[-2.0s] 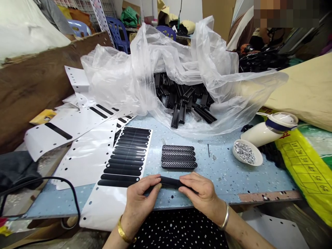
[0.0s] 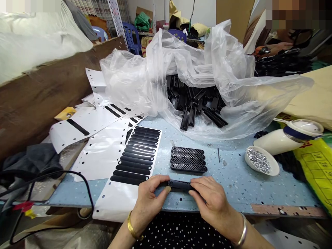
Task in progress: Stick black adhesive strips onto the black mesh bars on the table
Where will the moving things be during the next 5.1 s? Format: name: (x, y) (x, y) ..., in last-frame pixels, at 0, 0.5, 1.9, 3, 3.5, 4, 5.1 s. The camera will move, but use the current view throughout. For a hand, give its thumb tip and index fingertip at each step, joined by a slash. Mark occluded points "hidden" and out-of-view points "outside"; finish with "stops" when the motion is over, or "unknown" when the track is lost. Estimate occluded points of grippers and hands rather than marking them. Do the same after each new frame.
left hand: (167, 186)/(171, 179) (167, 187)/(171, 179) (168, 186)/(171, 179) (168, 186)/(172, 180) (168, 186)/(172, 179) (169, 185)/(172, 179) (170, 179)/(173, 179)

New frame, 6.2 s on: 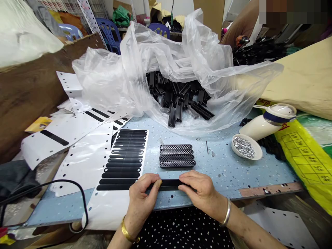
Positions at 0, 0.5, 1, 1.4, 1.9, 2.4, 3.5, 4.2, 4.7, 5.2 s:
black mesh bar: (169, 184) (169, 184) (169, 184) (176, 182) (176, 181) (174, 179) stops
black adhesive strip: (169, 183) (169, 182) (169, 183) (176, 181) (176, 180) (174, 179) stops
thin dark pick tool: (207, 147) (207, 147) (207, 147) (207, 147) (207, 147) (217, 149) (198, 181) (201, 178) (199, 178) (215, 163)
left hand: (160, 181)/(162, 182) (161, 180)/(162, 181) (160, 180)/(162, 182) (167, 186)/(165, 177) (186, 182)/(189, 184) (186, 185)/(191, 177) (188, 184)/(191, 177) (188, 182)/(192, 181) (188, 182)/(192, 184) (189, 181)/(192, 181)
right hand: (181, 185)/(177, 182) (183, 185)/(177, 181) (187, 188)/(179, 179) (202, 185)/(200, 176) (209, 145)/(211, 149) (215, 146)/(212, 145) (203, 181)/(200, 190) (196, 179)/(196, 185) (195, 181)/(196, 187) (219, 164)/(212, 157)

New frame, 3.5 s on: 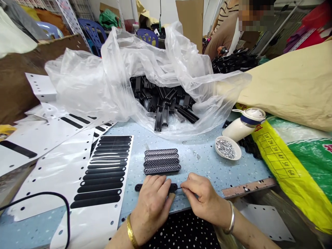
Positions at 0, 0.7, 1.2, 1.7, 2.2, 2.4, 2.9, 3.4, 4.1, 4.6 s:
thin dark pick tool: (181, 187) (186, 183) (183, 184) (199, 167) stops
left hand: (171, 191)/(174, 184) (171, 190)/(176, 188) (171, 190)/(176, 191) (172, 189)/(176, 188) (172, 189)/(176, 189) (170, 194)/(173, 183) (152, 192)/(160, 191) (155, 192)/(162, 189) stops
right hand: (186, 187)/(184, 196) (180, 185)/(180, 192) (179, 187)/(180, 194) (203, 168)/(196, 161) (177, 187)/(177, 192) (177, 186)/(178, 192) (174, 186)/(177, 193) (178, 181)/(181, 188) (178, 178)/(180, 186) (177, 177)/(179, 185)

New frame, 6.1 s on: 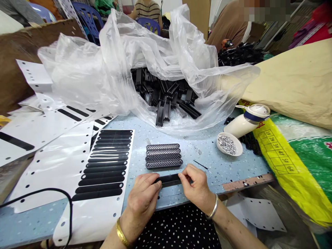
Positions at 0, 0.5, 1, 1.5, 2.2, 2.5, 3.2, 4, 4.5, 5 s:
black adhesive strip: (165, 179) (166, 179) (164, 181) (159, 184) (159, 184) (162, 181) (166, 182) stops
thin dark pick tool: (200, 165) (200, 165) (200, 165) (200, 164) (211, 160) stops
white sheet of black adhesive strips: (101, 181) (101, 181) (101, 181) (101, 181) (104, 184) (109, 184) (117, 209) (110, 218) (113, 212) (110, 213)
black adhesive strip: (99, 187) (99, 187) (99, 187) (99, 187) (99, 187) (99, 187) (99, 187) (113, 231) (114, 207) (134, 198)
left hand: (158, 185)/(164, 184) (158, 185)/(164, 184) (157, 186)/(164, 187) (112, 208)/(114, 199) (50, 240)/outside (76, 237)/(82, 235) outside outside outside unknown
right hand: (182, 173)/(185, 182) (183, 171)/(189, 180) (173, 174)/(177, 180) (201, 162)/(201, 162) (166, 181)/(168, 179) (171, 176)/(174, 187) (104, 241)/(97, 232) (99, 244)/(88, 243) (104, 213)/(105, 220) (125, 207)/(128, 206)

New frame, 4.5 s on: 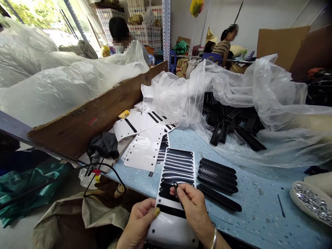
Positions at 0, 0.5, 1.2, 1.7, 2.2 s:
black adhesive strip: (176, 190) (195, 192) (199, 214) (191, 211) (188, 208)
right hand: (177, 188)/(174, 194) (197, 192)/(194, 193) (198, 214)/(192, 211) (197, 217)/(192, 223) (197, 215)/(187, 214)

